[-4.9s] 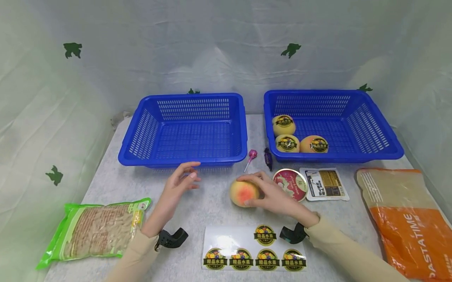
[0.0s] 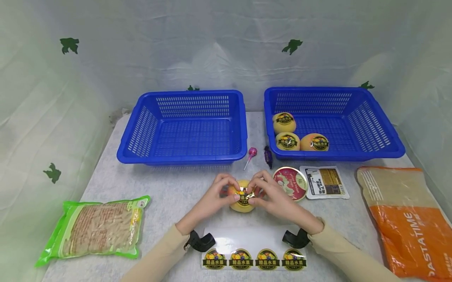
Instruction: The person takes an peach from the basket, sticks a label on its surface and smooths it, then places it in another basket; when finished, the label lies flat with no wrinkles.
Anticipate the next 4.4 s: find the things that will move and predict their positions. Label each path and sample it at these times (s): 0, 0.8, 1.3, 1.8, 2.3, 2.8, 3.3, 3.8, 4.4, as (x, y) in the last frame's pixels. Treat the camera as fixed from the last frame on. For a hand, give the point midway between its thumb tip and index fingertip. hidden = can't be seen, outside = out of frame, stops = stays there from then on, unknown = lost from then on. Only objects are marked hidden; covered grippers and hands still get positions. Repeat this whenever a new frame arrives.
yellow-pink peach: (242, 196) (241, 196) (241, 196) (243, 196) (251, 188) (288, 130) (313, 109) (312, 119) (313, 120)
round black-and-gold fruit label: (243, 196) (242, 195) (241, 196) (245, 199) (254, 185) (291, 124) (318, 104) (316, 115) (316, 115)
left hand: (233, 193) (232, 193) (236, 199) (238, 200) (247, 186) (284, 127) (311, 106) (310, 115) (310, 116)
right hand: (241, 197) (243, 194) (243, 196) (261, 189) (323, 162) (335, 158) stops

